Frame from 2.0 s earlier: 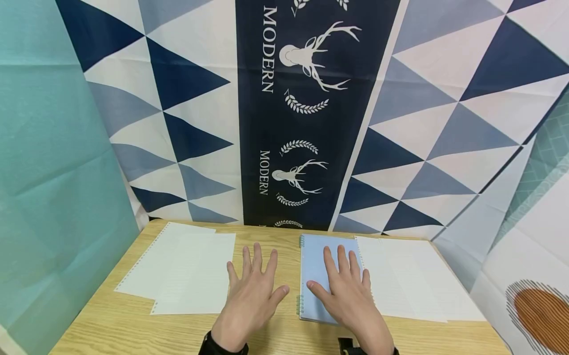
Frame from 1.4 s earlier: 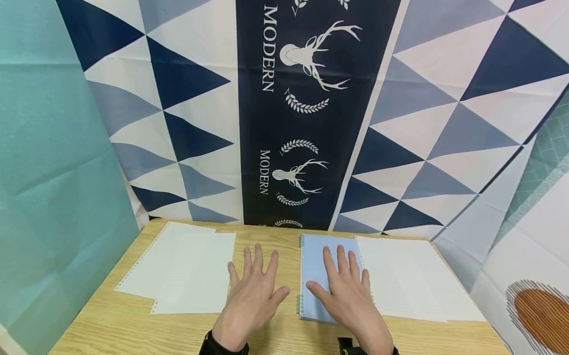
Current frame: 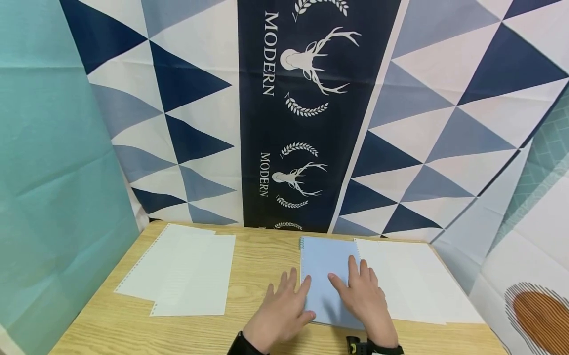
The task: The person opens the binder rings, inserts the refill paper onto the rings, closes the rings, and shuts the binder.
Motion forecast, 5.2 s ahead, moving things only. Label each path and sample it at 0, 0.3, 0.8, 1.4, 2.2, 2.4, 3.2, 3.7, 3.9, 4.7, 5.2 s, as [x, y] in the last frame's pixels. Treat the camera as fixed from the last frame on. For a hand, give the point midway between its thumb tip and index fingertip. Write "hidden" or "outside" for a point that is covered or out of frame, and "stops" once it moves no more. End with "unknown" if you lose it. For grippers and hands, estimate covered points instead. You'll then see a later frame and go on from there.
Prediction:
blue ring binder notebook: [333, 279] [333, 279] [334, 280] [335, 279] [335, 279] [336, 278] [331, 273] [322, 275] [317, 276] [303, 278] [301, 280]
left hand: [321, 296] [330, 310] [335, 323] [339, 327] [335, 326] [335, 325] [335, 309] [303, 258] [289, 251] [253, 278] [246, 294]
right hand: [350, 267] [358, 279] [364, 288] [368, 282] [371, 281] [373, 279] [357, 253] [322, 257] [314, 264] [312, 291] [310, 305]

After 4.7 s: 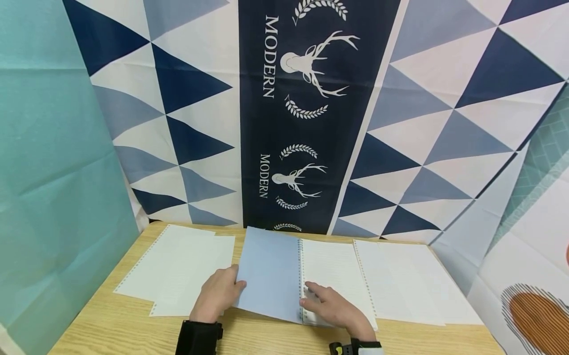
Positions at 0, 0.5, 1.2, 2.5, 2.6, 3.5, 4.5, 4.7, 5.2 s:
left hand: [252, 278] [245, 295] [244, 294] [243, 290] [243, 290] [309, 307] stops
right hand: [311, 292] [309, 305] [312, 316] [308, 312] [307, 312] [310, 309] [312, 314] stops

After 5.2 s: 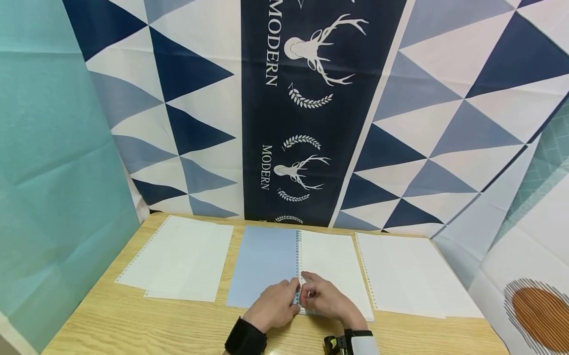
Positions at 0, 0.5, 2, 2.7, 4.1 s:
right hand: [314, 306] [315, 306] [314, 303] [316, 296] [313, 291]

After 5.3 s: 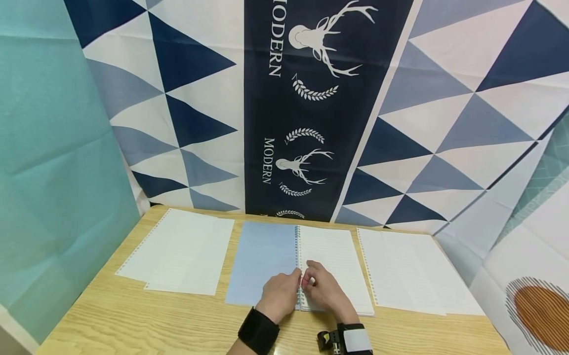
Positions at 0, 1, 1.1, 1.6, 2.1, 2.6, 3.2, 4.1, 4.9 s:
right hand: [315, 288] [317, 296] [316, 297] stops

